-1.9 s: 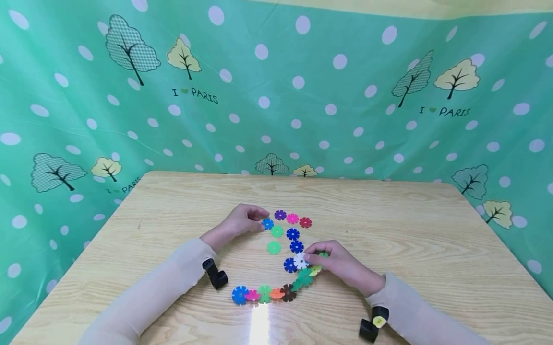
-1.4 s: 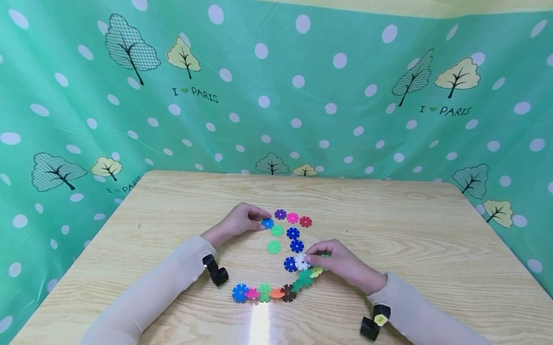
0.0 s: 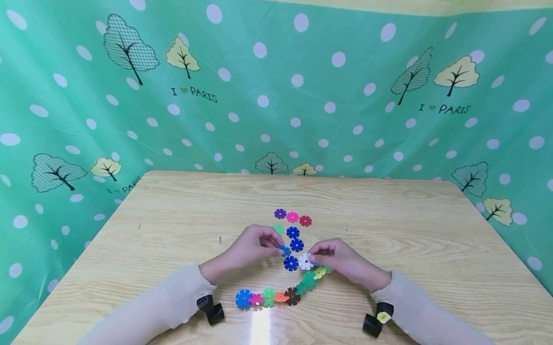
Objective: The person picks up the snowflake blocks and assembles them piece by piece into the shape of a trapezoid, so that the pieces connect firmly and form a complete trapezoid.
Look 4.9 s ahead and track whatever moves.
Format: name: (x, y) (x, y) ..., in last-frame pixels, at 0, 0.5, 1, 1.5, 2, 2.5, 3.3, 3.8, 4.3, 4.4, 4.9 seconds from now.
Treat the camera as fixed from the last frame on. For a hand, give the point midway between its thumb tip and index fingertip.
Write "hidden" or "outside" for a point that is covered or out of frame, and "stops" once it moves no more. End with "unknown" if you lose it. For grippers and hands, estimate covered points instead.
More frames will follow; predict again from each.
light blue snowflake block: (285, 250) (293, 259) (294, 259) (296, 259) (296, 260) (299, 260) (301, 268) stops
left hand: (280, 252) (287, 262) (288, 263) (289, 264) (289, 266) (291, 266) (275, 234) (271, 240) (272, 246) stops
right hand: (305, 261) (305, 262) (306, 262) (306, 262) (305, 261) (305, 261) (307, 267) (305, 266) (301, 270) stops

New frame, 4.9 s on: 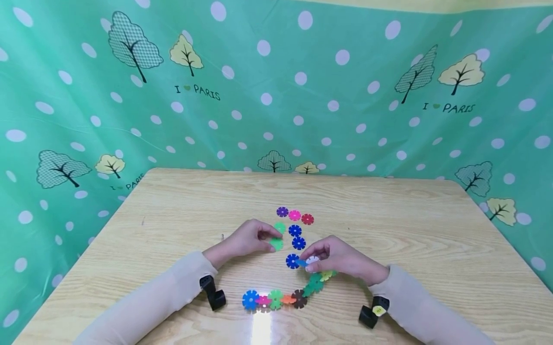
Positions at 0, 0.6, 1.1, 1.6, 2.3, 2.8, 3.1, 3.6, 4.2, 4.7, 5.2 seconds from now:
light green snowflake block: (276, 243) (269, 238) (273, 239) (288, 254) (291, 253) (292, 254) stops
left hand: (276, 246) (271, 241) (272, 239) (286, 254) (288, 253) (288, 255) (290, 255) stops

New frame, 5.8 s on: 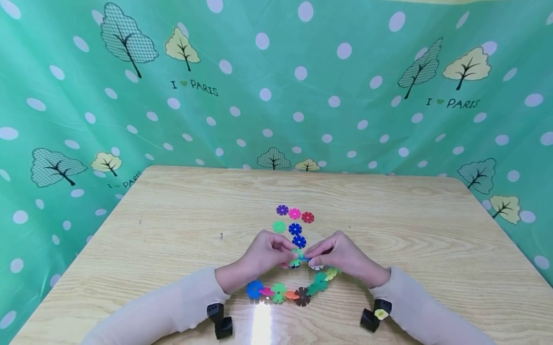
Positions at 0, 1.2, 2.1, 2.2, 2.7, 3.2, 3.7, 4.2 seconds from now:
light green snowflake block: (279, 226) (279, 226) (278, 231) (276, 232) (274, 241) (282, 249) (285, 250) (289, 252)
left hand: (295, 257) (275, 225) (277, 232) (277, 234) (275, 242) (278, 252) (282, 253) (287, 254)

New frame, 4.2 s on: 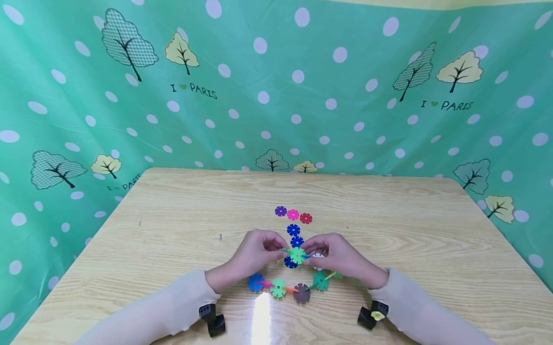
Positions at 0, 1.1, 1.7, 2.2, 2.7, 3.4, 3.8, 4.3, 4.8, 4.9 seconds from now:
multicolored chain of snowflake blocks: (321, 281) (322, 285) (325, 283) (326, 285) (335, 289) (342, 284) (343, 281) stops
light blue snowflake block: (307, 256) (310, 259) (310, 257) (311, 258) (322, 262) hidden hidden hidden hidden hidden
light green snowflake block: (297, 255) (300, 258) (300, 259) (302, 258) (311, 262) (316, 259) (315, 257) stops
light green snowflake block: (287, 251) (291, 254) (292, 255) (294, 254) (301, 257) (306, 257) (305, 253) stops

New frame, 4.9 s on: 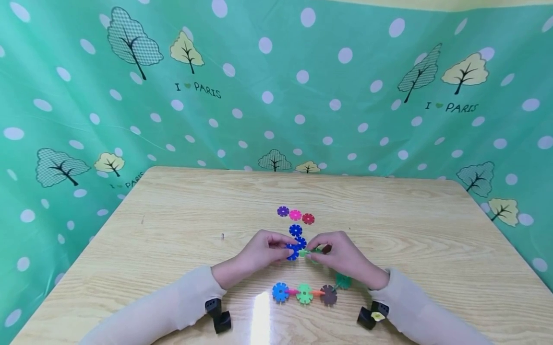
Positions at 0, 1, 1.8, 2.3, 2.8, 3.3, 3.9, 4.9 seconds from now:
multicolored chain of snowflake blocks: (343, 281) (344, 280) (353, 277) stops
light green snowflake block: (305, 253) (308, 251) (314, 250) (315, 251) (316, 248) (316, 249) (317, 246) (317, 243)
dark blue snowflake block: (293, 252) (298, 252) (306, 252) (306, 252) (307, 250) (306, 250) (307, 247) (307, 244)
purple snowflake block: (283, 211) (283, 211) (283, 211) (283, 211) (283, 211) (271, 220) (282, 232) (297, 239)
left hand: (293, 251) (295, 250) (283, 225) (277, 207) (281, 212) (267, 220) (279, 235) (293, 243)
right hand: (303, 257) (303, 254) (310, 255) (311, 254) (312, 253) (313, 253) (313, 250) (314, 247)

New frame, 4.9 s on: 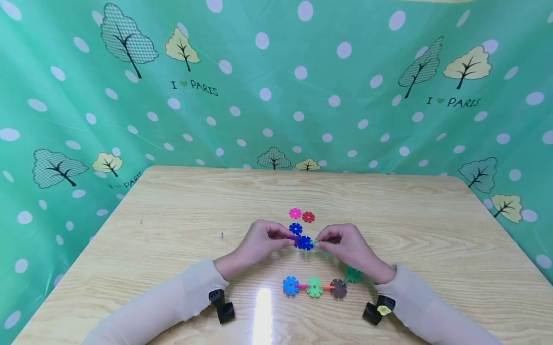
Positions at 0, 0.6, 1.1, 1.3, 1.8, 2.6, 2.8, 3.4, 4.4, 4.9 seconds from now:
multicolored chain of snowflake blocks: (353, 274) (354, 274) (355, 273) (356, 271) (362, 275) stops
dark blue snowflake block: (307, 243) (308, 243) (308, 241) (310, 242) (316, 247) (321, 245) stops
purple snowflake block: (296, 239) (298, 239) (299, 238) (301, 238) (306, 240) stops
pink snowflake block: (295, 213) (295, 213) (295, 213) (295, 213) (295, 213) (295, 213) (295, 214) (286, 217) (295, 238) (299, 240)
left hand: (292, 242) (293, 244) (296, 241) (296, 242) (302, 244) (288, 212) (291, 212) (285, 218) (291, 236) (296, 239)

